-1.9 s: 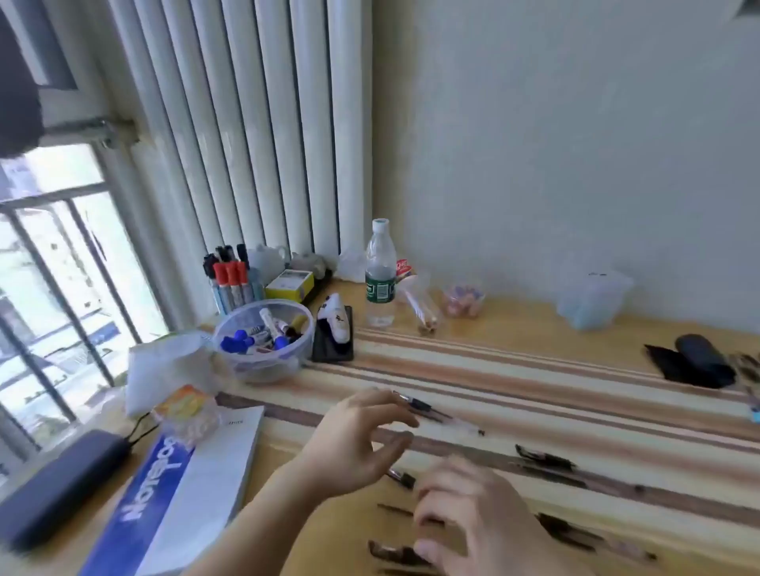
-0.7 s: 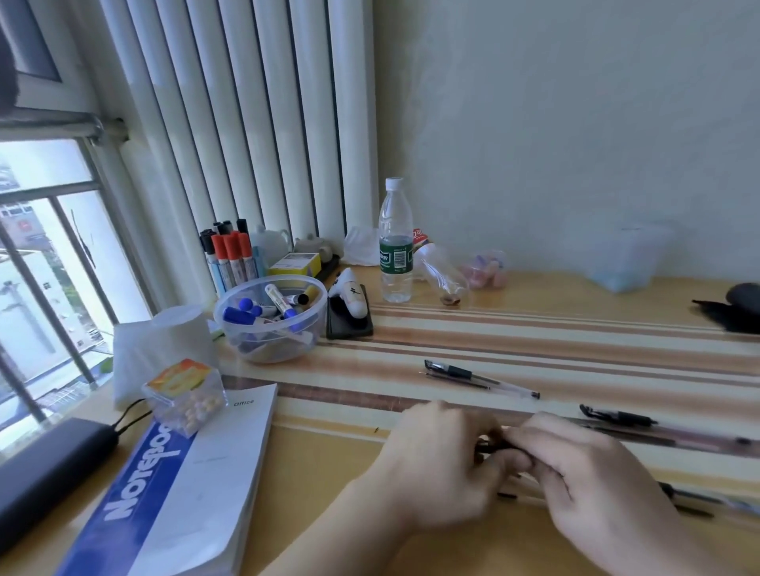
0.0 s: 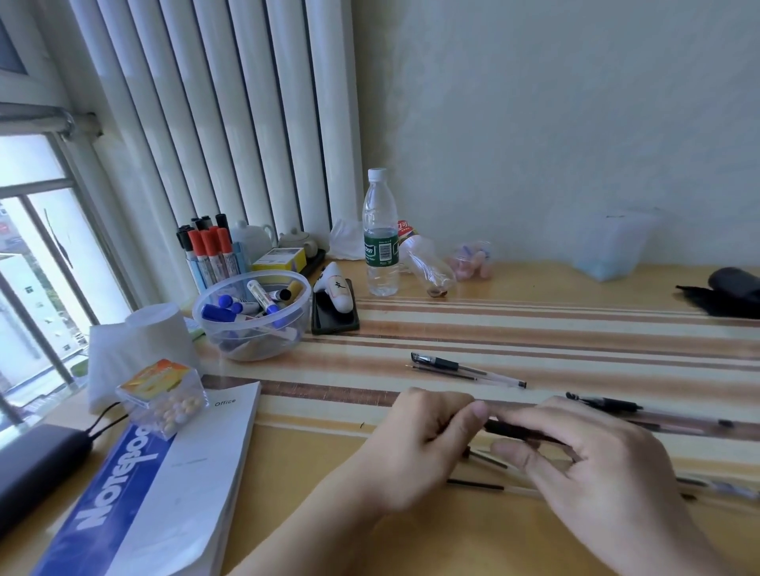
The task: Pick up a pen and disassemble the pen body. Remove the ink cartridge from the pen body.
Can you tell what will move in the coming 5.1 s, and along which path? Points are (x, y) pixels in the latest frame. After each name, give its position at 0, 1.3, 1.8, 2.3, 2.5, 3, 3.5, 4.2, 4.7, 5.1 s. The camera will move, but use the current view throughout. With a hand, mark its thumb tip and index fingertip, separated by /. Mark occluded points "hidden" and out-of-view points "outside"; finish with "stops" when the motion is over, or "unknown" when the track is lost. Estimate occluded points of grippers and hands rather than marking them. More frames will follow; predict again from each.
clear gel pen with black grip: (522, 432) (581, 461) (576, 456) (572, 452) (571, 450) (574, 449) (596, 409) (598, 404) (591, 421) (531, 443)
black ink cartridge: outside outside outside (499, 477) (509, 432) (514, 431) (513, 411) (499, 386) (504, 415) hidden
black pen cap: hidden (409, 393) hidden hidden hidden (432, 396) (424, 394) (409, 382) (430, 405) (466, 436)
left hand: (487, 403)/(449, 445) (462, 379)/(446, 420) unknown
right hand: (493, 443)/(484, 423) (531, 479)/(549, 486) unknown

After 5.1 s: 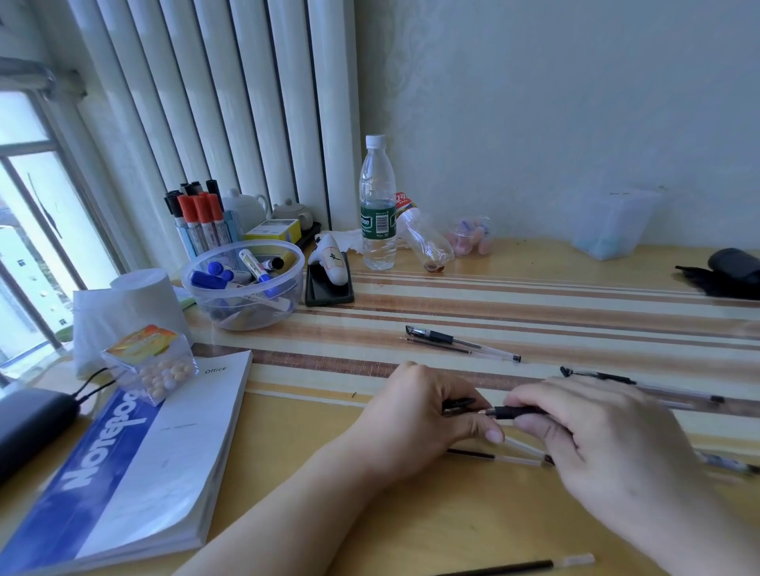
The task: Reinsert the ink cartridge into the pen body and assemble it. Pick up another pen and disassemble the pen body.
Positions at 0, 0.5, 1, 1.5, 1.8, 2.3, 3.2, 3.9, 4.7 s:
clear gel pen with black grip: (522, 412) (525, 420) (525, 405) (517, 417) (506, 420) (488, 511) (480, 498) stops
clear gel pen with black grip: (511, 443) (511, 443) (511, 443) (490, 434) (480, 430) (466, 424) (484, 416) (485, 412) (494, 410)
black pen cap: (457, 404) (449, 397) (442, 388) (483, 413) (476, 416) (416, 526) (411, 506) stops
black pen cap: hidden hidden hidden hidden hidden (412, 403) (436, 413) (448, 419) hidden
left hand: (506, 429)/(491, 421) (494, 420)/(478, 413) (498, 407)/(476, 394) (497, 429)/(492, 414) (465, 431)/(495, 380) (444, 410)/(442, 393) (482, 417)/(471, 428) (499, 418)/(419, 435) (495, 413)/(483, 409)
right hand: (519, 426)/(507, 420) (500, 437)/(513, 422) (515, 413)/(507, 408) (511, 434)/(499, 414) (504, 430)/(495, 412) (464, 534)/(447, 489) (498, 417)/(473, 414) (522, 413)/(490, 405) (515, 407)/(491, 403)

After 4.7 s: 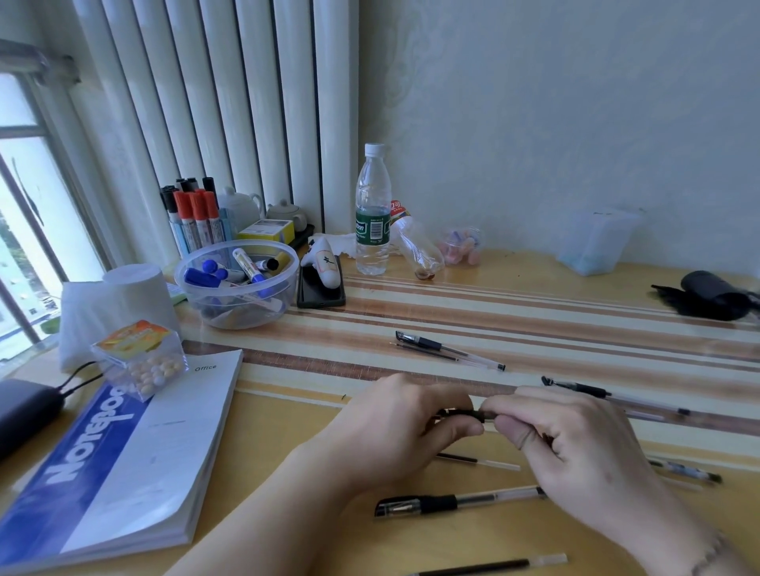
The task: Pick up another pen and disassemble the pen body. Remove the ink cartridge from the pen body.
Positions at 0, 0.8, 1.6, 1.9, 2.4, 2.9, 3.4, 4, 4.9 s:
clear gel pen with black grip: (481, 416) (492, 405) (543, 415) (502, 437) (491, 463) (533, 409) (535, 409) (546, 401) (565, 377)
black ink cartridge: hidden hidden (477, 393) (452, 439) (465, 450) stops
black ink cartridge: (457, 458) (457, 458) (457, 458) (457, 458) (438, 466) (488, 397) (485, 401) (482, 393) (474, 369)
black pen cap: hidden (423, 393) (397, 360) (379, 351) (385, 360) (391, 369) (397, 378) (397, 374) (381, 363)
left hand: (480, 418)/(469, 415) (464, 373)/(437, 428) (429, 351)/(423, 387) (406, 333)/(402, 369) (425, 365)/(423, 381) (423, 387)/(432, 397) (435, 387)/(435, 400) (431, 384)/(431, 398) (413, 367)/(416, 381)
right hand: (500, 413)/(477, 409) (486, 410)/(497, 415) (506, 431)/(499, 413) (467, 443)/(470, 439) (487, 460)/(467, 456) (537, 415)/(527, 420) (539, 417)/(523, 419) (505, 407)/(522, 389) (555, 383)/(544, 374)

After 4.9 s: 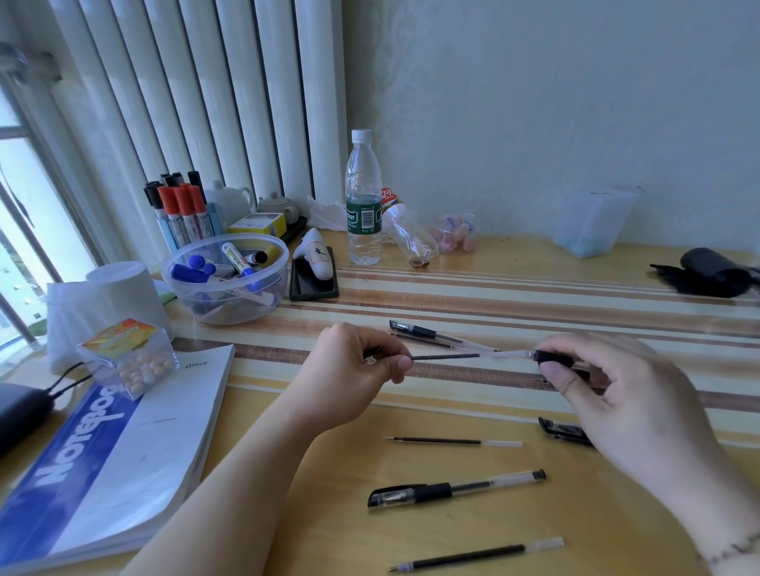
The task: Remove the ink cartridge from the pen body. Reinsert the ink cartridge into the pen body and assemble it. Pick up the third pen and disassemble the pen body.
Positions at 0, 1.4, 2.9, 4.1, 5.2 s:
clear gel pen with black grip: (558, 360) (513, 390) (488, 393) (466, 405) hidden
clear gel pen with black grip: (587, 437) (587, 437) (587, 437) (610, 417) (510, 409)
black pen cap: (372, 353) (414, 386) (446, 389) (419, 393) hidden
black pen cap: (558, 429) hidden hidden (558, 403) (482, 405)
left hand: (405, 356)/(408, 370) (470, 407)/(452, 382) (471, 394)/(470, 380) (442, 393)/(449, 396) (484, 408)/(481, 409)
right hand: (549, 366)/(537, 358) (500, 403)/(495, 392) (484, 410)/(467, 380) (599, 412)/(609, 422) (493, 404)/(489, 423)

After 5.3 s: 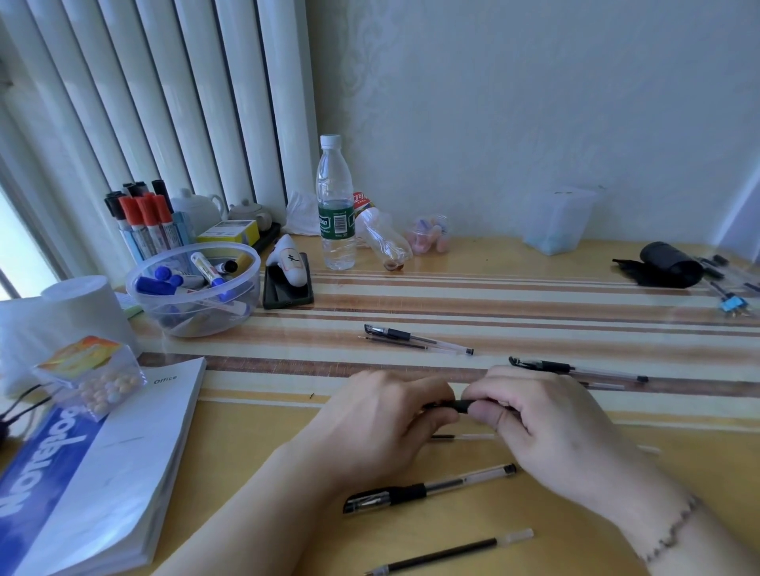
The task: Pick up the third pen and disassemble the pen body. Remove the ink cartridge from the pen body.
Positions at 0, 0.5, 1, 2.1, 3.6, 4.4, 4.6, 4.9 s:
clear gel pen with black grip: (475, 407) (476, 395) (479, 389) (532, 396) (552, 392) (527, 379) (539, 354) (551, 353)
black ink cartridge: hidden hidden hidden (466, 389) hidden hidden (557, 413) (557, 413)
black ink cartridge: hidden hidden hidden hidden (492, 399) (474, 394) (463, 337) (465, 334)
black pen cap: (432, 406) (414, 395) (396, 384) (393, 376) (407, 387) (405, 384) (366, 353) (365, 353)
left hand: (458, 409)/(448, 411) (444, 383)/(430, 409) (434, 363)/(418, 409) (426, 365)/(425, 400) (452, 401)/(459, 397) (441, 387)/(444, 397) (406, 339)/(411, 359) (402, 339)/(408, 361)
right hand: (466, 404)/(459, 410) (475, 396)/(466, 413) (462, 403)/(474, 397) (484, 406)/(476, 399) (506, 406)/(513, 408) (482, 403)/(490, 385) (559, 315)/(523, 357) (532, 354)/(535, 352)

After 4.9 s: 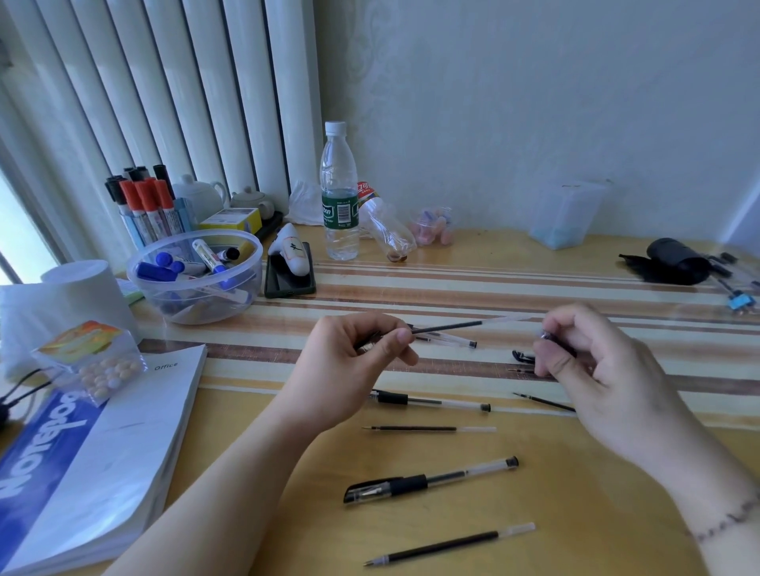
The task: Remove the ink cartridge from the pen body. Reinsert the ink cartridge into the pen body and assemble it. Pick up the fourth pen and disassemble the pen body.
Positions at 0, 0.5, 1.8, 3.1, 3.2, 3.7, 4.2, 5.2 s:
clear gel pen with black grip: (560, 346) (568, 344) (484, 407) (478, 404) (477, 402) (492, 403) (581, 418) (607, 440)
black pen cap: (368, 343) (375, 348) (409, 383) (446, 401) (444, 400) (454, 395) (532, 404) (539, 425)
left hand: (406, 330)/(412, 352) (415, 335)/(419, 357) (451, 399)/(446, 390) (470, 423)/(445, 406) (463, 415)/(443, 402) (475, 432)/(476, 357) (439, 431)/(442, 390) (407, 361)/(407, 360)
right hand: (539, 347)/(542, 345) (549, 343)/(528, 338) (477, 398)/(457, 378) (452, 416)/(449, 404) (450, 417)/(446, 403) (464, 410)/(471, 403) (565, 430)/(565, 405) (599, 291)/(597, 297)

